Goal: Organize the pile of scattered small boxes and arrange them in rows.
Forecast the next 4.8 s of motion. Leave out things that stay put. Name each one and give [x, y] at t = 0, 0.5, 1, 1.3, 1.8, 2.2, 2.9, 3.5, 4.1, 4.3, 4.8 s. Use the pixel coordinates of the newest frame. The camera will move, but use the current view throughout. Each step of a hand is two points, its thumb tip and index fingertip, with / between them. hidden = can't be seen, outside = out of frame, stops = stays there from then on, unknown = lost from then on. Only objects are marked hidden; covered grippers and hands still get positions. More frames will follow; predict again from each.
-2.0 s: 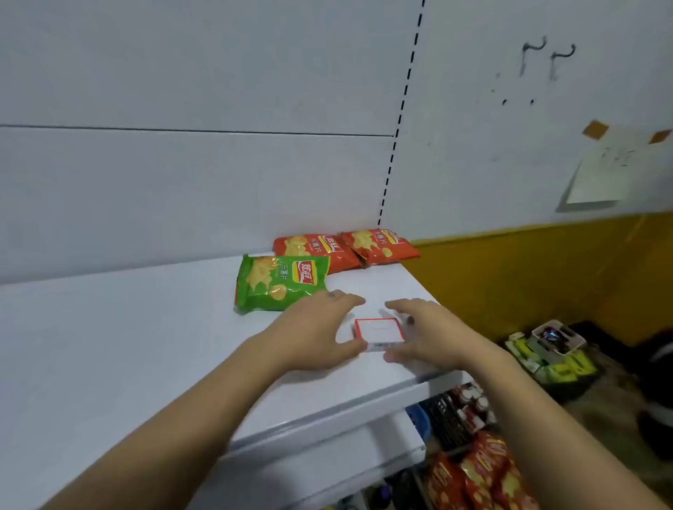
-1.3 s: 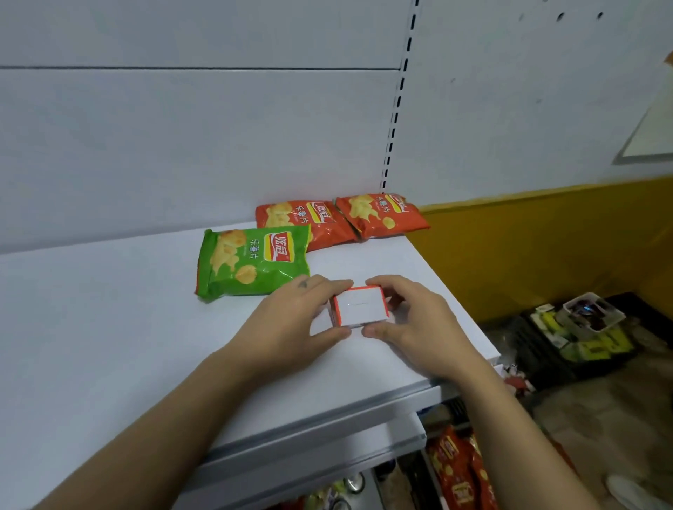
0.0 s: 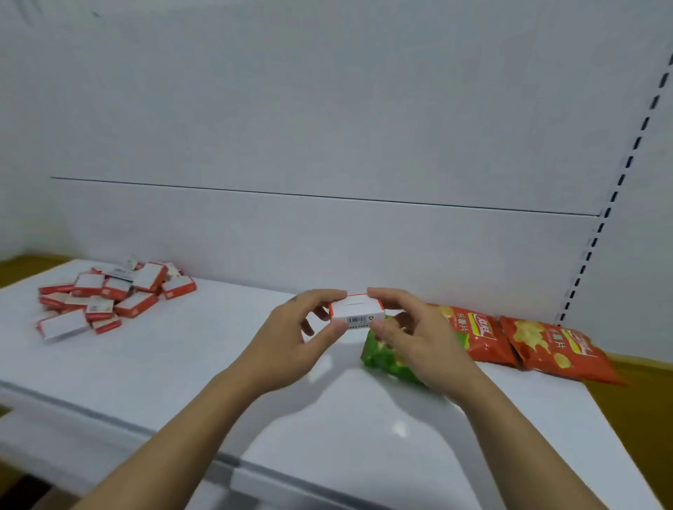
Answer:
red and white paper clip box: [356, 310] [257, 306] [45, 316] [44, 322] [174, 272] [213, 273] [218, 285] [194, 289] [198, 283] [196, 277] [195, 277]
left hand: [343, 321]/[348, 296] [242, 314]/[248, 289] [46, 324]/[57, 289] [29, 335]/[38, 288] [129, 293]/[139, 258] [196, 290]/[206, 257] [203, 305]/[208, 271] [197, 295]/[202, 282] [199, 283]/[207, 286] [199, 279]/[204, 282] [203, 298]/[202, 267]
right hand: [373, 321]/[367, 293] [277, 311]/[270, 288] [80, 328]/[79, 301] [67, 335]/[74, 306] [190, 287]/[197, 264] [226, 286]/[234, 268] [227, 297]/[239, 284] [211, 294]/[215, 294] [221, 280]/[231, 271] [221, 269]/[221, 272] [217, 285]/[223, 268]

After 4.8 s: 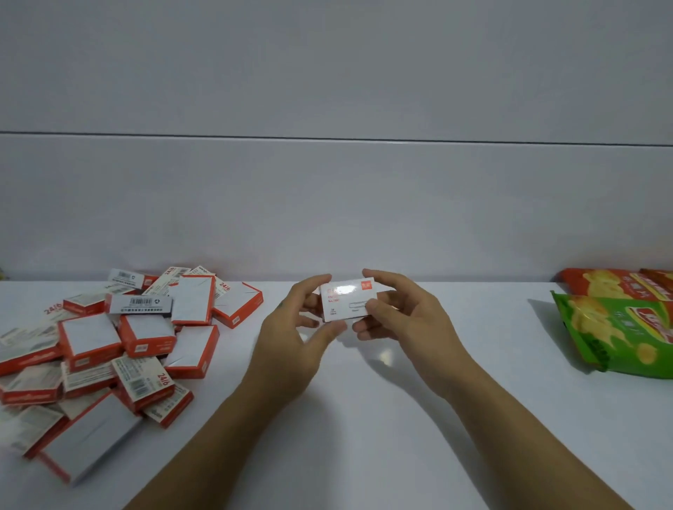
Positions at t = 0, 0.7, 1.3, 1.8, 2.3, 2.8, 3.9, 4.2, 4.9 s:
red and white paper clip box: [348, 300] [404, 286] [405, 280] [418, 277] [422, 282] stops
red and white paper clip box: [238, 303] [238, 303] [238, 303] [238, 303] [254, 307] [270, 311] [334, 312] [335, 315] [335, 286]
left hand: [343, 324]/[327, 276] [343, 297]/[338, 270] [342, 314]/[340, 292] [331, 309]/[325, 283] [273, 298]/[252, 267] [289, 311]/[275, 276] [333, 293]/[333, 293] [325, 293]/[331, 282] [335, 309]/[315, 265]
right hand: [369, 303]/[363, 272] [411, 293]/[410, 278] [401, 298]/[392, 291] [393, 304]/[393, 272] [317, 302]/[321, 265] [339, 317]/[341, 279] [345, 295]/[341, 279] [341, 295]/[349, 274] [366, 282]/[361, 278]

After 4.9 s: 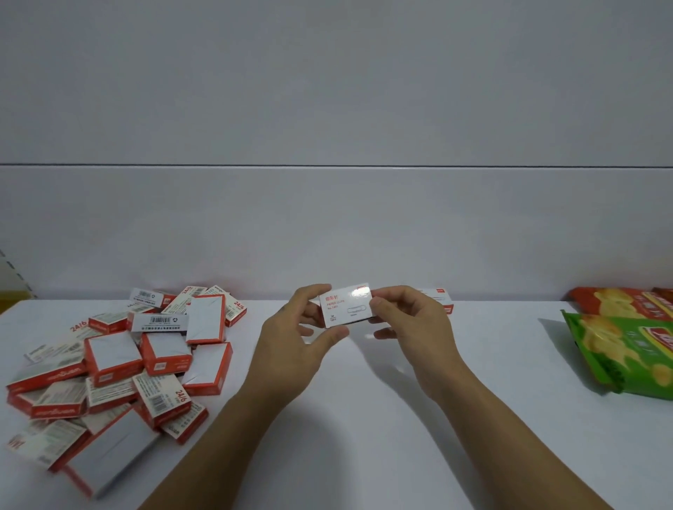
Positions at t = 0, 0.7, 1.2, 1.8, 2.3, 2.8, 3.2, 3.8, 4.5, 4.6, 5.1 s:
red and white paper clip box: [436, 300] [433, 300] [450, 299] [453, 300] stops
red and white paper clip box: [346, 305] [390, 303] [409, 299] [416, 299] stops
red and cream staple box: [161, 395] [161, 395] [161, 395] [161, 395] [161, 395] [161, 395] [158, 394] [265, 353] [397, 319] [389, 321] [391, 323]
left hand: [345, 327]/[326, 284] [388, 313]/[376, 296] [404, 309]/[399, 295] [387, 306]/[377, 276] [194, 361]/[165, 302] [169, 416]/[133, 348] [156, 433]/[121, 366] [248, 385]/[217, 311] [395, 342]/[389, 301] [387, 345]/[380, 306] [392, 343]/[382, 312]
right hand: [376, 302]/[370, 297] [458, 297]/[448, 291] [464, 311]/[453, 306] [397, 301]/[411, 264] [222, 372]/[226, 318] [160, 404]/[182, 364] [127, 422]/[163, 379] [287, 367]/[265, 327] [419, 342]/[418, 301] [409, 345]/[410, 305] [404, 339]/[415, 297]

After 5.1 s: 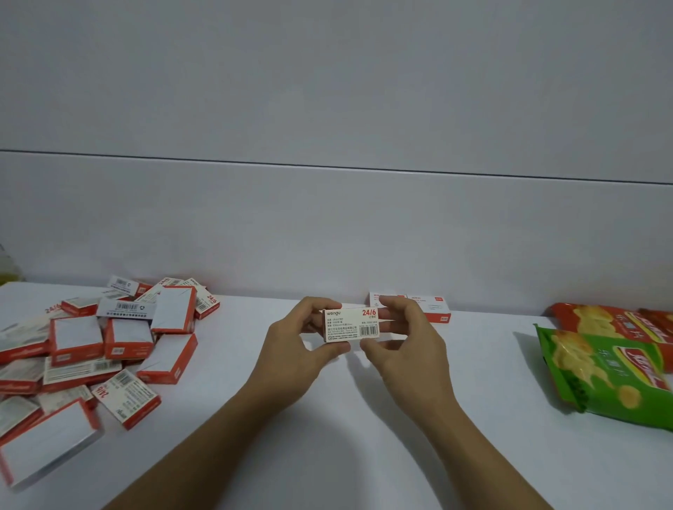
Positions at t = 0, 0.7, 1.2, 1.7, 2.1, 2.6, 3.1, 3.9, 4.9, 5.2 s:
red and cream staple box: [351, 324] [363, 333] [355, 333] [358, 322] [359, 323] [345, 318] [312, 314] [305, 297] [302, 301] [302, 301]
left hand: [349, 344]/[340, 312] [367, 354]/[354, 318] [352, 348]/[352, 299] [338, 324]/[333, 294] [363, 354]/[359, 304] [326, 331]/[327, 298] [297, 319]/[297, 284] [247, 333]/[247, 311] [115, 346]/[108, 291] [85, 372]/[77, 312]
right hand: [361, 341]/[376, 299] [380, 330]/[352, 311] [372, 333]/[357, 320] [358, 351]/[362, 295] [379, 320]/[364, 302] [357, 341]/[364, 300] [316, 327]/[319, 296] [305, 323]/[302, 313] [148, 352]/[162, 311] [101, 361]/[134, 319]

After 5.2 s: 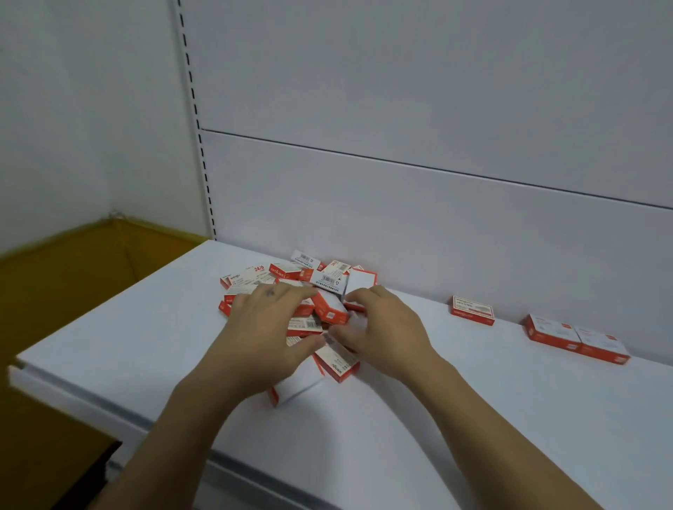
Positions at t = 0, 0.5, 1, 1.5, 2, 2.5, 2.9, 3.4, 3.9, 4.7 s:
red and white paper clip box: [330, 307] [327, 299] [445, 305] [455, 313] [454, 304] [440, 311] [444, 321] [454, 302] [482, 314] [646, 363]
left hand: [331, 328]/[320, 278] [325, 321]/[316, 276] [431, 304]/[431, 260] [455, 329]/[455, 285] [447, 309]/[447, 276] [436, 288]/[441, 255] [449, 293]/[447, 294] [446, 311]/[439, 277] [483, 324]/[470, 291] [583, 349]/[560, 317]
right hand: [328, 322]/[343, 292] [331, 309]/[336, 301] [457, 309]/[456, 294] [476, 315]/[474, 290] [481, 313]/[476, 282] [460, 317]/[466, 316] [460, 318]/[453, 304] [472, 313]/[480, 288] [491, 330]/[498, 291] outside

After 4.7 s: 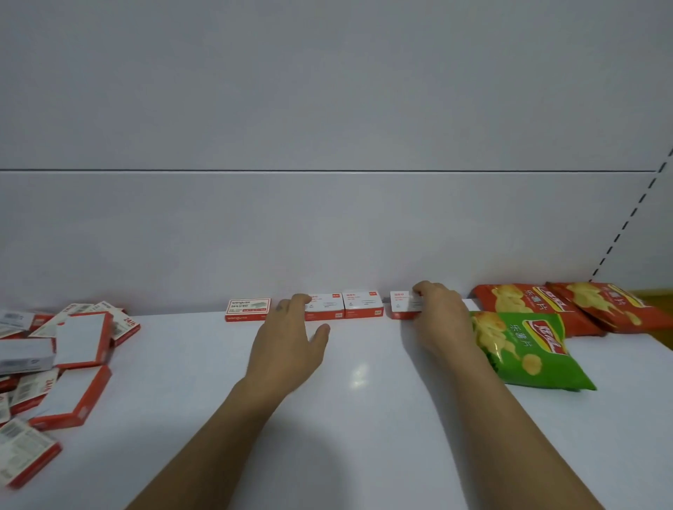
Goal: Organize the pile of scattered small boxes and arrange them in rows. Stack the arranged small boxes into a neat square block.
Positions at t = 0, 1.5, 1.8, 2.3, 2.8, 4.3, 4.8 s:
red and white paper clip box: outside outside outside outside outside [206, 320] [197, 325]
left hand: [327, 321]/[311, 294] [86, 391]/[52, 328] outside outside outside [192, 343]/[179, 292] [159, 310]/[186, 315]
right hand: [415, 312]/[413, 291] [132, 382]/[144, 301] outside outside outside [223, 338]/[220, 299] [226, 314]/[211, 321]

